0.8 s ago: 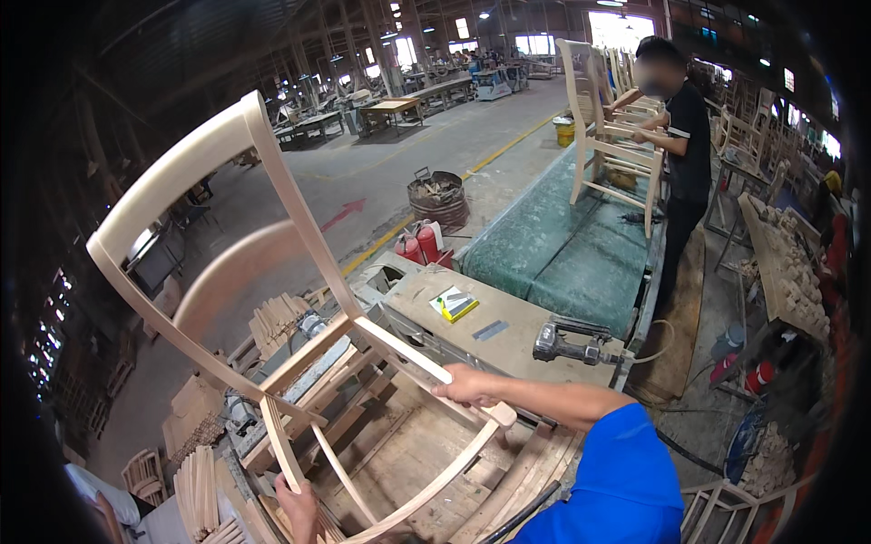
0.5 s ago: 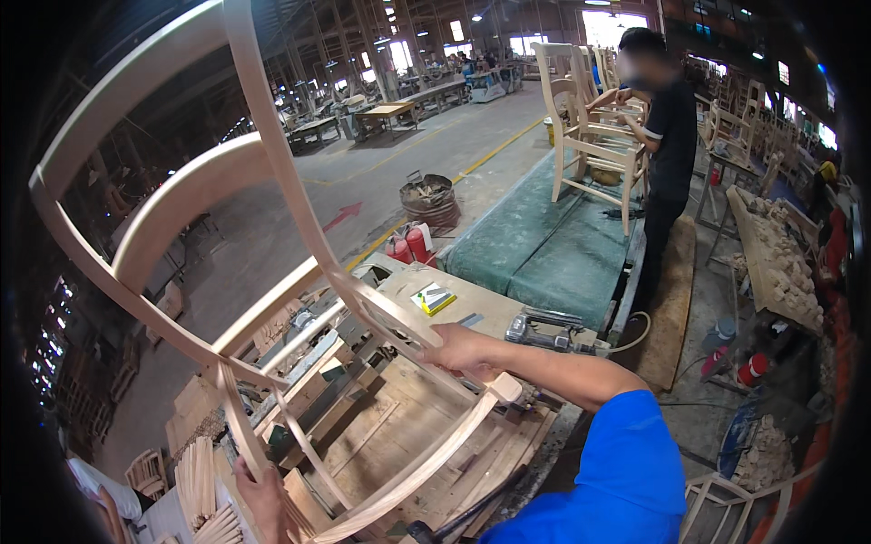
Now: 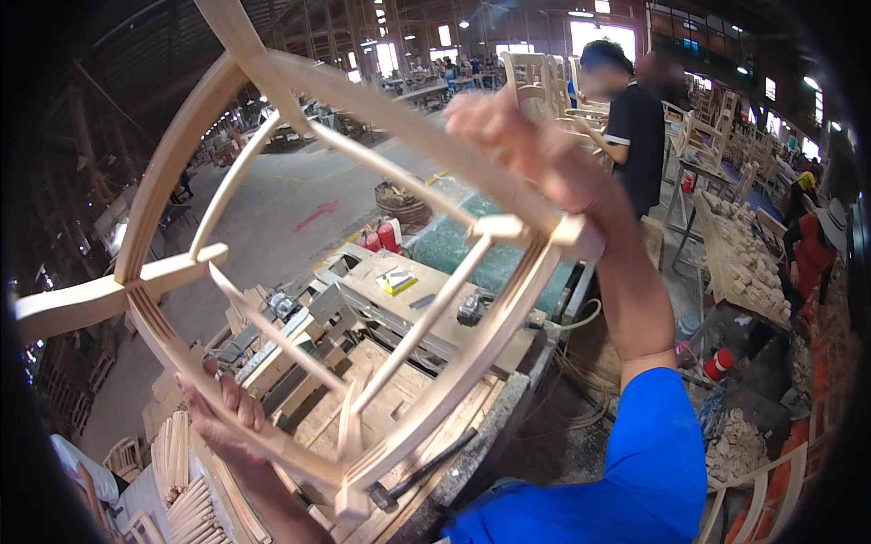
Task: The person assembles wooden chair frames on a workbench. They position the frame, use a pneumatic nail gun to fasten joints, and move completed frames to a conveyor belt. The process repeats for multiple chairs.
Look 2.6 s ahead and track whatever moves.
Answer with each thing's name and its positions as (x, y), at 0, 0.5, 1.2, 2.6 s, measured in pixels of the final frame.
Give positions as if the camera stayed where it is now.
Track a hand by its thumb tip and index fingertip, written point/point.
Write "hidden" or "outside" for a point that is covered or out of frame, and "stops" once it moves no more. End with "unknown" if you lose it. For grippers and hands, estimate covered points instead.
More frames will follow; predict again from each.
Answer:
light wooden chair frame: (293, 231) (449, 156) (496, 159) (496, 164)
left hand: (183, 382)/(211, 368) (326, 261)/(368, 254) (502, 213)/(505, 223) (504, 199)/(504, 209)
right hand: (510, 113)/(466, 123) (575, 237)/(565, 234) (584, 229)/(588, 227) (542, 198)/(544, 201)

